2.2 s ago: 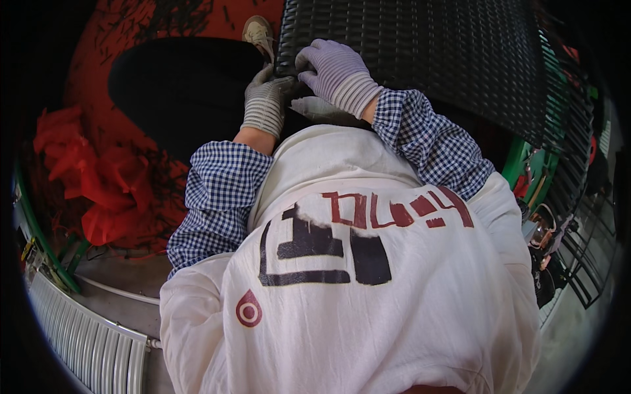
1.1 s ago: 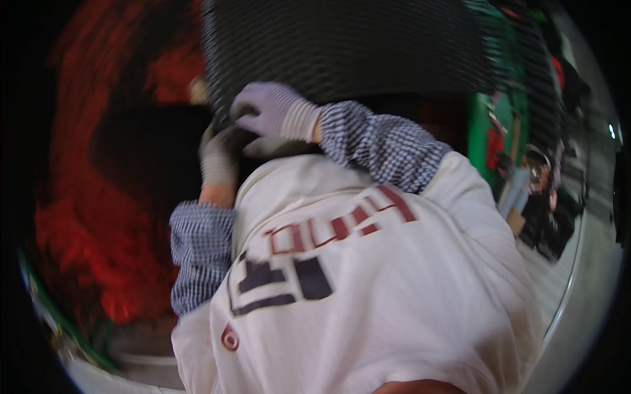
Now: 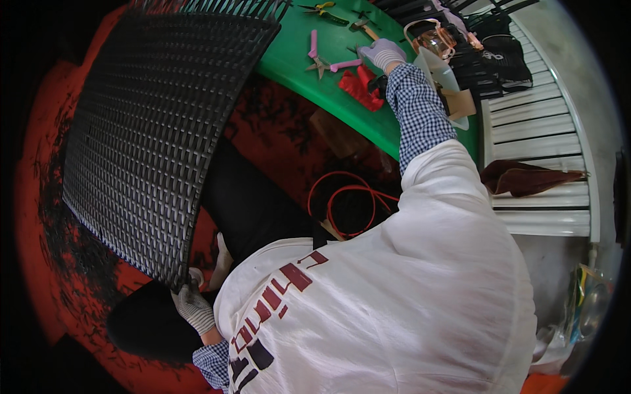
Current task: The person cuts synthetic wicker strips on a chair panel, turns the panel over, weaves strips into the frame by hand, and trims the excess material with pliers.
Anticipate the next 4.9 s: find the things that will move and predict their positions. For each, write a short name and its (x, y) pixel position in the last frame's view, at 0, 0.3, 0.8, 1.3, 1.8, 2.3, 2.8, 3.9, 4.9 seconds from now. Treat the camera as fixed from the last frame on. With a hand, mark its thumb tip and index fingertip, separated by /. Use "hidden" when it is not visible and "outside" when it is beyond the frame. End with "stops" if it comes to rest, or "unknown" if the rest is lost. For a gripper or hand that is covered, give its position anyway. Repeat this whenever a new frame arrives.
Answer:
black woven wicker chair panel: (148, 133) (147, 166) (153, 188) (160, 209) (166, 204) (168, 208) (168, 210) (164, 207) (169, 214)
metal weaving tool with red ribbon: (361, 75) (361, 75) (373, 34) (249, 208) (252, 217) (253, 229) (252, 225) (218, 207) (261, 216)
left hand: (184, 286)/(175, 274) (190, 287)/(177, 272) (190, 281)/(177, 268) (188, 269)/(187, 257) (192, 265)/(191, 251) (198, 269)/(194, 251) (197, 268)/(194, 252) (158, 281)/(147, 277) (169, 252)/(177, 241)
right hand: (364, 51)/(376, 51) (368, 55)/(370, 56) outside (214, 254)/(215, 244) (210, 255)/(216, 248) (207, 273)/(216, 274) (207, 265)/(211, 260) (182, 239)/(172, 231) (205, 245)/(213, 248)

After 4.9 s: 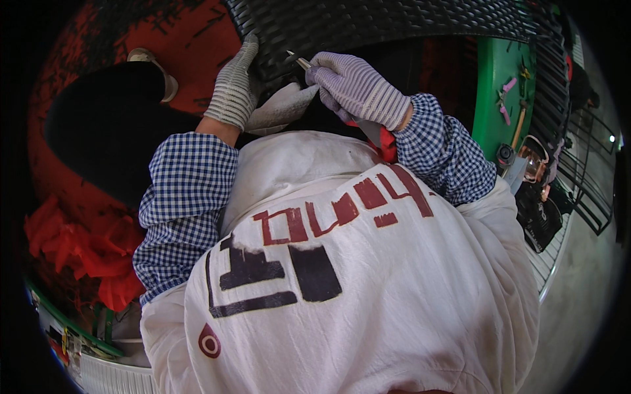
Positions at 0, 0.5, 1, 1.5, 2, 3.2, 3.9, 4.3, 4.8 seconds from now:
black woven wicker chair panel: (365, 15) (355, 19) (353, 21) (310, 18) (287, 20) (322, 14) (301, 5) outside outside
metal weaving tool with red ribbon: (350, 106) (347, 91) (347, 93) (351, 43) (338, 29) (379, 107) (354, 92) (384, 87) (454, 17)
left hand: (255, 34)/(264, 35) (249, 40)/(257, 40) (258, 56)/(261, 49) (260, 56)/(262, 48) (260, 55)/(262, 49) (269, 68)/(258, 63) (269, 76)/(233, 69) (332, 45)/(330, 12) (319, 42)/(317, 20)
right hand: (315, 73)/(310, 84) (314, 82)/(311, 74) (315, 82)/(314, 78) (310, 50)/(315, 45) (308, 53)/(312, 43) (346, 69)/(346, 81) (340, 60)/(332, 73) (382, 50)/(368, 59) (429, 8)/(428, 4)

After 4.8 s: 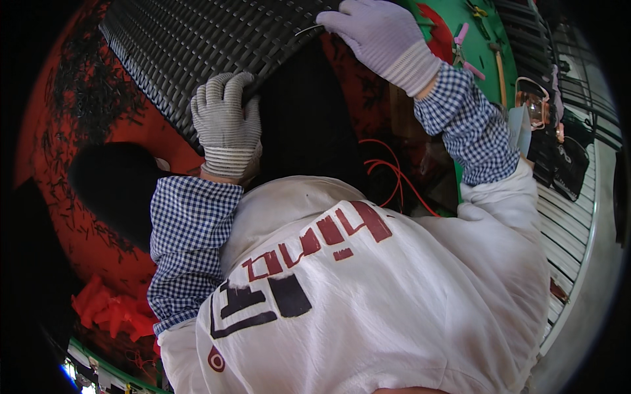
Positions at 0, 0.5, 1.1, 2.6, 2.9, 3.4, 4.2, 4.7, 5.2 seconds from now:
black woven wicker chair panel: (202, 34) (195, 32) (192, 28) outside outside outside outside outside outside
metal weaving tool with red ribbon: (370, 28) (296, 24) (307, 24) (380, 19) outside outside (409, 0) (416, 2) (424, 4)
left hand: (256, 94)/(247, 76) (275, 64)/(260, 52) (278, 66)/(269, 56) (243, 40)/(225, 31) (231, 44)/(211, 36) (227, 46)/(208, 38) (224, 45)/(215, 34) (219, 50)/(210, 40) (221, 45)/(213, 35)
right hand: (341, 30)/(340, 25) (316, 17)/(317, 12) (332, 10)/(325, 9) (352, 26)/(353, 9) outside (332, 0)/outside outside (387, 5)/(385, 1) (402, 5)/outside

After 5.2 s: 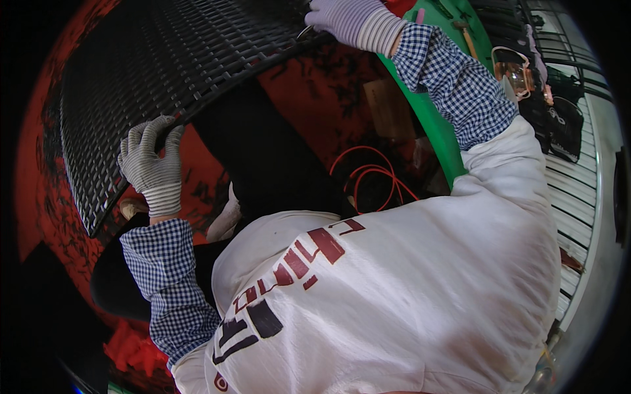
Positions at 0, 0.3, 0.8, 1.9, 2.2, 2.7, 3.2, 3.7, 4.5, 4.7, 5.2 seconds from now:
black woven wicker chair panel: (158, 59) (166, 53) (169, 49) (155, 69) (152, 71) (160, 70) (143, 61) (93, 78) (124, 61) (131, 61) (136, 39)
metal weaving tool with red ribbon: (350, 18) (372, 15) (379, 12) (272, 57) (294, 41) (313, 75) outside outside outside (317, 1) (298, 146)
left hand: (178, 129)/(169, 122) (177, 128)/(168, 121) (176, 126)/(167, 120) (188, 123)/(171, 108) (159, 133)/(147, 124) (84, 173)/(96, 188) (152, 183)/(164, 172) (58, 188)/(45, 189) unknown
right hand: (328, 28)/(323, 22) (346, 24)/(343, 20) (351, 18)/(348, 18) (237, 91)/(227, 66) (253, 65)/(266, 56) (304, 31)/(298, 40) outside outside (218, 3)/outside outside (258, 136)/(269, 140)

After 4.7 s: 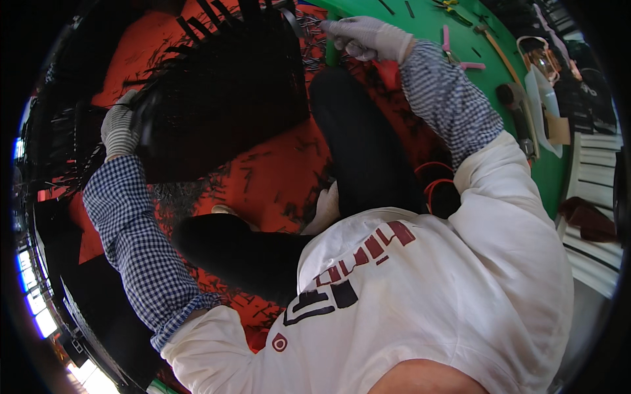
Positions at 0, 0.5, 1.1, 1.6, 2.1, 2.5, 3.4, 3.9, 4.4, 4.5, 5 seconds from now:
black woven wicker chair panel: (222, 103) (222, 88) (217, 90) (217, 84) (218, 88) (220, 85) (219, 89) (218, 90) (216, 89) (213, 90) (209, 90)
metal weaving tool with red ribbon: (360, 44) (373, 167) (307, 53) (327, 48) (317, 34) (312, 25) (287, 36) (318, 43) (314, 61) (319, 61) (310, 73)
left hand: (143, 102)/(133, 94) (139, 81)/(134, 76) (136, 85)/(127, 81) (128, 89)/(123, 84) (128, 90)/(124, 82) (127, 90)/(123, 82) (131, 89)/(126, 80) (125, 91)/(122, 82) (119, 89)/(118, 80) (117, 89)/(118, 79) (117, 88)/(113, 82)
right hand: (317, 31)/(327, 37) (338, 158)/(348, 163) (297, 58)/(291, 53) (314, 51)/(317, 51) (304, 35)/(304, 31) (301, 32)/(302, 28) (277, 44)/(282, 44) (311, 44)/(312, 41) (309, 65)/(310, 61) (312, 68)/(313, 64) (311, 73)/(312, 68)

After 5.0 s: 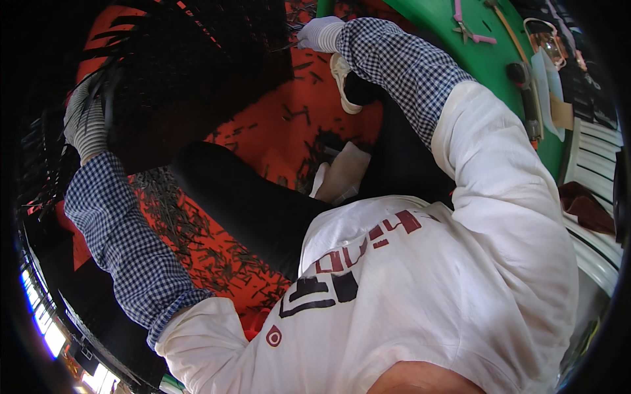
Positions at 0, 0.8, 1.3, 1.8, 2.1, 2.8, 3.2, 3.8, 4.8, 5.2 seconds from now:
black woven wicker chair panel: (189, 71) (199, 68) (199, 69) (197, 67) (197, 67) (192, 58) (181, 62) (200, 53) (202, 60) (145, 131)
metal weaving tool with red ribbon: (301, 43) outside (488, 62) (479, 56) (510, 163) stops
left hand: (92, 86)/(88, 80) (102, 81)/(95, 76) (111, 83)/(98, 84) (84, 58)/(63, 61) (108, 6)/(112, 4) (110, 46)/(111, 41) (91, 26)/(95, 23) unknown
right hand: (302, 43)/(303, 38) outside (488, 54)/(488, 42) (476, 36)/(480, 27) outside (297, 15)/(295, 17) (307, 55)/(303, 54) (286, 28)/(296, 19) (276, 54)/(280, 37) (257, 47)/(264, 20)

